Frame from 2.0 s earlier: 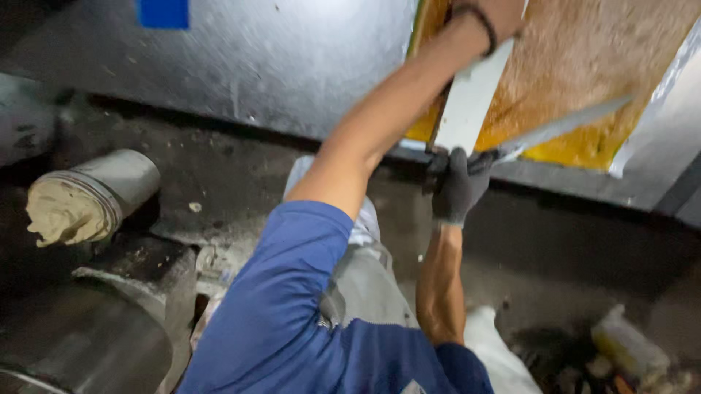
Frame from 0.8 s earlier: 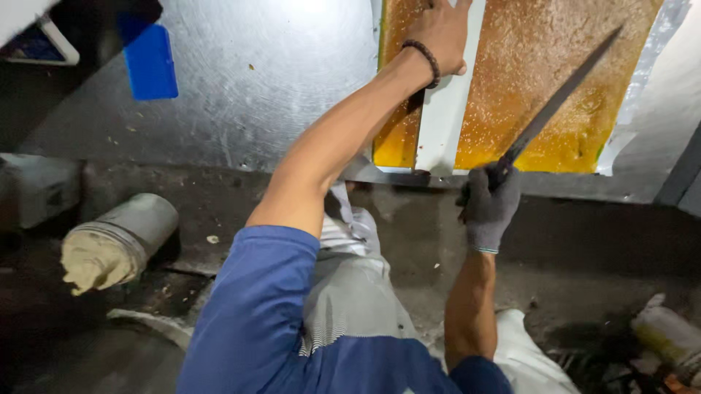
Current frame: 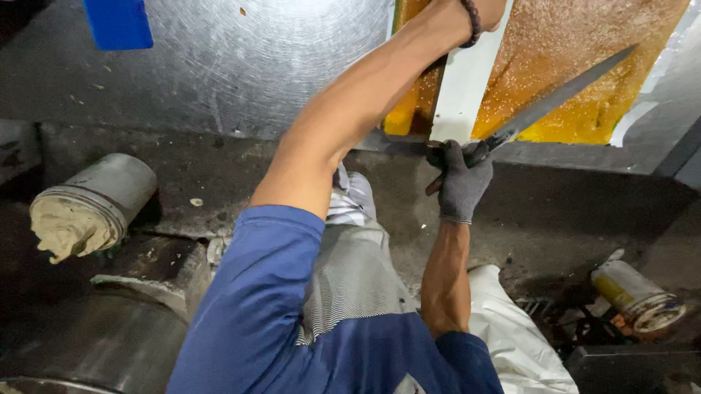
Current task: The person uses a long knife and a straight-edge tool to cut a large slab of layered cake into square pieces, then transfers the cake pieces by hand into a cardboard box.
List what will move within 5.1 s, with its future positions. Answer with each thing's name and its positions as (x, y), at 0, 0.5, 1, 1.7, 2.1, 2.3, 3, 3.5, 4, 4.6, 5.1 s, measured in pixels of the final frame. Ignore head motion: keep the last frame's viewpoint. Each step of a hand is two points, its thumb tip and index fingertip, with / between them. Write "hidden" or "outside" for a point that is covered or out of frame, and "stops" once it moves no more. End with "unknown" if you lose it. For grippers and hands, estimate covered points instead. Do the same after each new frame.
long kitchen knife: (542, 106) (537, 113) (527, 105) (512, 89) outside outside outside outside outside (466, 55) (448, 123)
white straight-edge tool: (471, 60) (479, 55) (477, 32) (457, 2) outside outside outside outside outside outside (412, 13)
left hand: (507, 25)/(504, 14) (491, 17)/outside (481, 26)/outside (455, 38)/outside (431, 7)/outside (429, 3)/outside (422, 3)/outside outside outside (420, 7)/outside outside
right hand: (453, 147)/(458, 155) (453, 149)/(454, 156) (447, 148)/(456, 155) (480, 128)/(510, 108) outside outside outside (480, 4)/outside (471, 22)/outside (442, 118)/(458, 86) (428, 179)/(448, 143)

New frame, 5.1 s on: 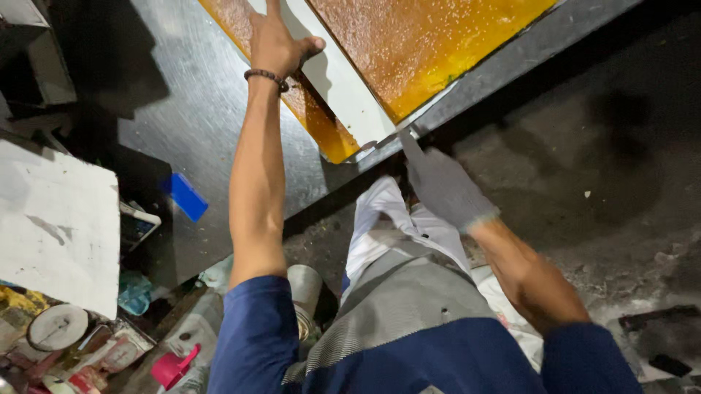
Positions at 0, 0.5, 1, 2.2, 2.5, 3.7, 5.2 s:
long kitchen knife: (388, 115) (391, 120) (420, 156) (443, 29) (431, 28) (422, 16) outside
white straight-edge tool: (323, 60) (321, 62) (321, 65) (349, 17) (338, 11) (363, 30) outside
left hand: (319, 45)/outside (308, 35)/(290, 30) (302, 27)/(287, 30) outside outside outside (328, 27)/outside
right hand: (412, 169)/(406, 126) (410, 165)/(404, 134) (457, 225)/(452, 189) (411, 111)/(425, 114) (405, 108)/(417, 106) (398, 104)/(411, 104) outside

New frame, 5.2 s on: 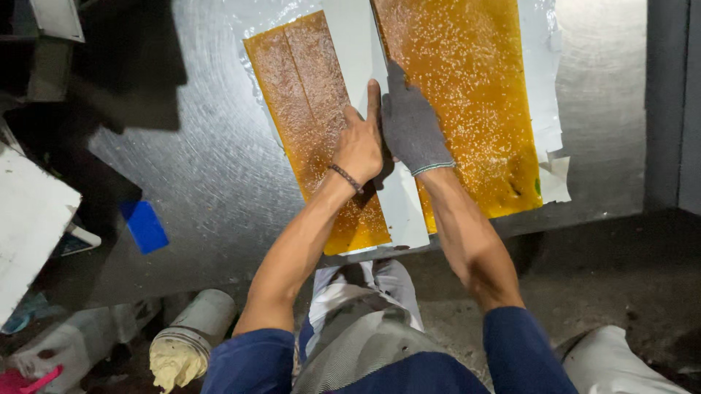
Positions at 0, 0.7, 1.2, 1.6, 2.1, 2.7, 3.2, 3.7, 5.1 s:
long kitchen knife: (382, 44) (388, 74) (397, 114) (400, 143) (420, 207) (429, 255) (420, 243) (448, 227) (491, 194)
white straight-edge tool: (375, 104) (372, 116) (372, 125) (373, 137) (370, 151) (369, 166) (359, 160) (362, 170) (412, 147)
left hand: (381, 152)/(366, 82) (359, 143)/(364, 81) (379, 152)/(361, 75) (375, 148)/(355, 73) (372, 137)/(353, 92) (369, 131)/(352, 124) (356, 116)/(343, 124) (370, 127)/(338, 122) (440, 114)/(389, 66)
right hand: (388, 104)/(397, 69) (395, 134)/(402, 98) (396, 159)/(402, 134) (403, 198)/(409, 165) (425, 254)/(428, 218) (433, 299)/(438, 262) (427, 293)/(432, 261) (427, 286)/(440, 278) (437, 240)/(445, 238)

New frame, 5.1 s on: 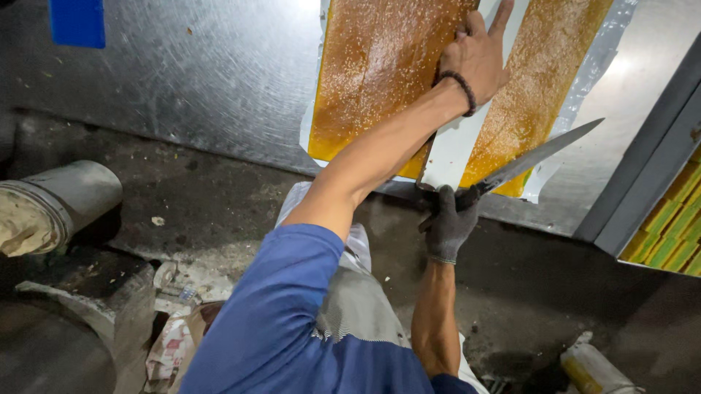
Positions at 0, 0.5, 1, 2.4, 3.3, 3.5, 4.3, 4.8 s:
long kitchen knife: (524, 163) (528, 142) (521, 133) outside (483, 44) (473, 60) (445, 125) (430, 165)
white straight-edge tool: (473, 88) (462, 107) (462, 97) (471, 17) (451, 29) (450, 36) (419, 70) (416, 66)
right hand: (447, 187)/(453, 189) (447, 172)/(455, 178) (444, 171)/(449, 176) (497, 29)/outside (457, 95)/(484, 65) (449, 113)/(469, 87) (429, 167)/(441, 147) (413, 208)/(429, 183)

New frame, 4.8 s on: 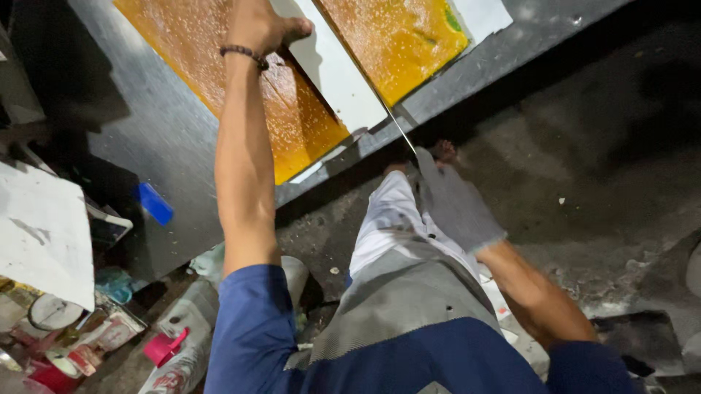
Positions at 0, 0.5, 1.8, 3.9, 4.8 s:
long kitchen knife: (403, 134) (452, 157) outside (429, 9) outside
white straight-edge tool: (329, 60) (310, 46) outside (368, 34) outside
left hand: (307, 22)/(287, 10) (289, 8)/(274, 19) outside outside (364, 39)/outside
right hand: (421, 185)/(419, 147) (465, 215)/(472, 184) (438, 98)/(447, 84) (406, 98)/(419, 87) outside

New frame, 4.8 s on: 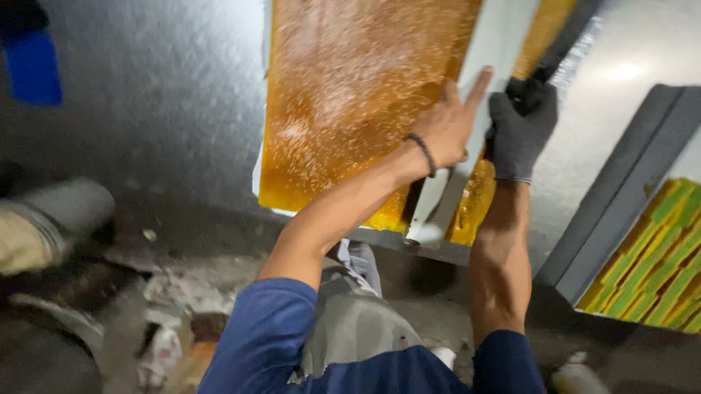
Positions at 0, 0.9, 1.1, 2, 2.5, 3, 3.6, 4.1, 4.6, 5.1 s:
long kitchen knife: (564, 42) (574, 30) (575, 26) (506, 57) (495, 37) (489, 39) (485, 54) (469, 80) (444, 174) (430, 190)
white straight-edge tool: (476, 98) (467, 87) (467, 86) (452, 87) (448, 84) (450, 74) (439, 74) (432, 83) (419, 92) (403, 106)
left hand: (456, 150)/(484, 67) (455, 146)/(474, 56) (453, 146)/(474, 55) (442, 142)/(459, 49) (424, 118)/(459, 46) (429, 115)/(461, 38) (410, 102)/(455, 35) (422, 114)/(455, 21) (416, 95)/(452, 4) (414, 87)/(430, 24)
right hand: (497, 96)/(516, 86) (488, 90)/(514, 68) (489, 88)/(513, 66) (474, 115)/(509, 81) (462, 95)/(499, 64) (454, 107)/(490, 75) (448, 118)/(484, 84) (440, 134)/(449, 119) (428, 217)/(444, 190) (416, 235)/(428, 211)

